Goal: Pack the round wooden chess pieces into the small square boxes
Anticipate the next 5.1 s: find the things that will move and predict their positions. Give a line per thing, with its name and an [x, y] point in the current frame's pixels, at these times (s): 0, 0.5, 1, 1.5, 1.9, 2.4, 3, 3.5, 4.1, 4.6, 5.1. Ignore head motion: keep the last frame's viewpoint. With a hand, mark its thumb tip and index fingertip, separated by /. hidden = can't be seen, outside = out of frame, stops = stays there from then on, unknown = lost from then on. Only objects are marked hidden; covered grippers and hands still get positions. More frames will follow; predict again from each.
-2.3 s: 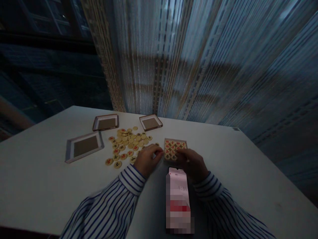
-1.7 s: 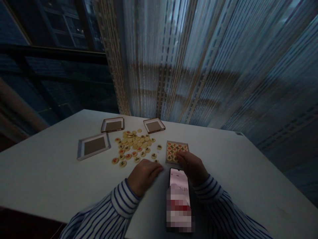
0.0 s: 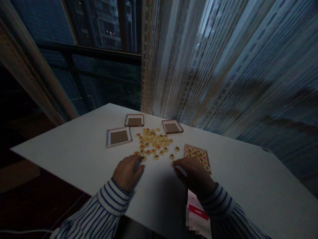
round wooden chess piece with dark character: [144, 158] [144, 159] [145, 159] [147, 158] [150, 157] [158, 155] [167, 154] [178, 151] [186, 146] [189, 151] [191, 153]
left hand: [141, 165]/[141, 158] [143, 162]/[144, 156] [145, 161]/[145, 154] [147, 160]/[147, 151] [150, 160]/[151, 152] [158, 158]/[159, 150] [166, 158]/[168, 150] [176, 154]/[177, 147] [186, 150]/[187, 143] [186, 154]/[187, 147] [189, 158]/[191, 151]
right hand: [176, 168]/[173, 166] [174, 167]/[171, 165] [176, 166]/[173, 163] [184, 163]/[180, 162] [186, 162]/[182, 162] [189, 162]/[185, 161] [190, 162]/[185, 162] [192, 160]/[187, 161] [198, 157]/[193, 155] [195, 157]/[191, 151] [194, 157]/[191, 152]

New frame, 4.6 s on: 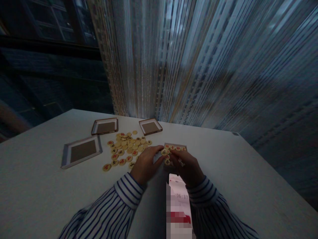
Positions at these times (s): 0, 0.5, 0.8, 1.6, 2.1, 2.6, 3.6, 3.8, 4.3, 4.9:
round wooden chess piece with dark character: [165, 152] [168, 154] [168, 154] [167, 154] [166, 152] [173, 149] [170, 151] [169, 152] hidden hidden
left hand: [163, 156]/[164, 148] [166, 160]/[167, 152] [165, 158]/[168, 154] [166, 155]/[165, 153] [163, 153]/[165, 154] [159, 151]/[158, 148] stops
right hand: [172, 157]/[168, 152] [171, 158]/[167, 153] [172, 156]/[168, 153] [167, 161]/[166, 154] [168, 159]/[167, 153] [174, 152]/[172, 145] [170, 156]/[169, 151] [170, 156]/[168, 152] stops

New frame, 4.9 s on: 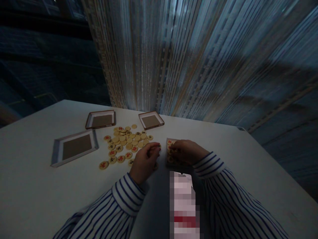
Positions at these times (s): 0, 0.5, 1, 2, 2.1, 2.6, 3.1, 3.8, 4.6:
left hand: [160, 148]/[160, 146] [160, 148]/[160, 146] [160, 149]/[161, 147] [161, 149]/[161, 146] [161, 149]/[161, 147] [161, 150]/[161, 147] [166, 163]/[167, 155] [166, 164]/[167, 157] [154, 149]/[155, 150]
right hand: [173, 153]/[169, 151] [173, 153]/[170, 152] [174, 153]/[170, 151] [173, 153]/[169, 151] [174, 151]/[170, 149] [184, 138]/[180, 137] [194, 159]/[193, 147] [192, 168]/[189, 152] [198, 156]/[196, 153]

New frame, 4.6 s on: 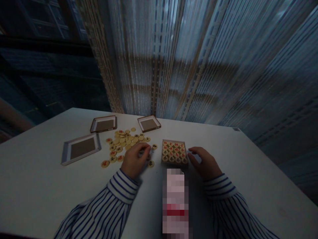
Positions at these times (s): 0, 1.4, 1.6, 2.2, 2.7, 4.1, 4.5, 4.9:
round wooden chess piece with dark character: [130, 160] [130, 160] [130, 160] [130, 160] [131, 161] [132, 154] [137, 155] [139, 156]
left hand: [149, 147]/[150, 148] [124, 147]/[125, 144] [124, 147]/[125, 146] [133, 160]/[134, 156] [129, 164]/[134, 157] [134, 156]/[136, 148] [138, 157]/[140, 147] [142, 160]/[144, 152]
right hand: [189, 153]/[188, 151] [184, 156]/[182, 153] [183, 156]/[181, 153] [168, 163]/[163, 160] [167, 166]/[162, 163] [167, 166]/[162, 163] [171, 163]/[167, 162] [180, 157]/[177, 156]

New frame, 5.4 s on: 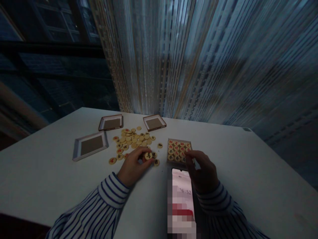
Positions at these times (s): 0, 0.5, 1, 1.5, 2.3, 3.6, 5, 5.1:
round wooden chess piece with dark character: [149, 155] [161, 148] [168, 141] [167, 144] [167, 145] [166, 141] [182, 142] [182, 143]
left hand: [152, 159]/[151, 152] [165, 152]/[164, 145] [174, 144]/[170, 137] [174, 148]/[170, 140] [168, 143]/[168, 142] [165, 140]/[165, 137] [165, 142]/[164, 142] [165, 142]/[164, 142]
right hand: [189, 156]/[185, 156] [190, 156]/[186, 155] [189, 156]/[186, 156] [187, 156]/[184, 156] [186, 158]/[182, 156] [168, 144]/[166, 140] [182, 146]/[180, 143] [182, 147]/[180, 144]

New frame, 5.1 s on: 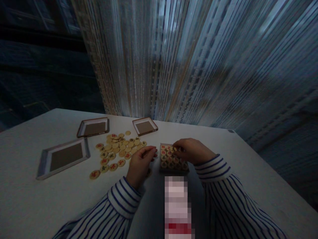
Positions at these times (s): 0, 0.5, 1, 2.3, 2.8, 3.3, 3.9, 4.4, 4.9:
round wooden chess piece with dark character: [175, 149] [172, 153] hidden hidden hidden hidden [176, 160] stops
left hand: [158, 149]/[156, 149] [158, 150]/[156, 150] [158, 151]/[157, 150] [159, 152]/[158, 151] [159, 151]/[158, 151] [159, 152]/[158, 151] [160, 154]/[160, 153] [161, 159]/[162, 160] [161, 158]/[163, 160]
right hand: [175, 152]/[173, 149] [174, 157]/[173, 158] [175, 157]/[172, 159] [175, 157]/[172, 160] [175, 157]/[172, 160] [175, 157]/[172, 159] [178, 152]/[174, 152] stops

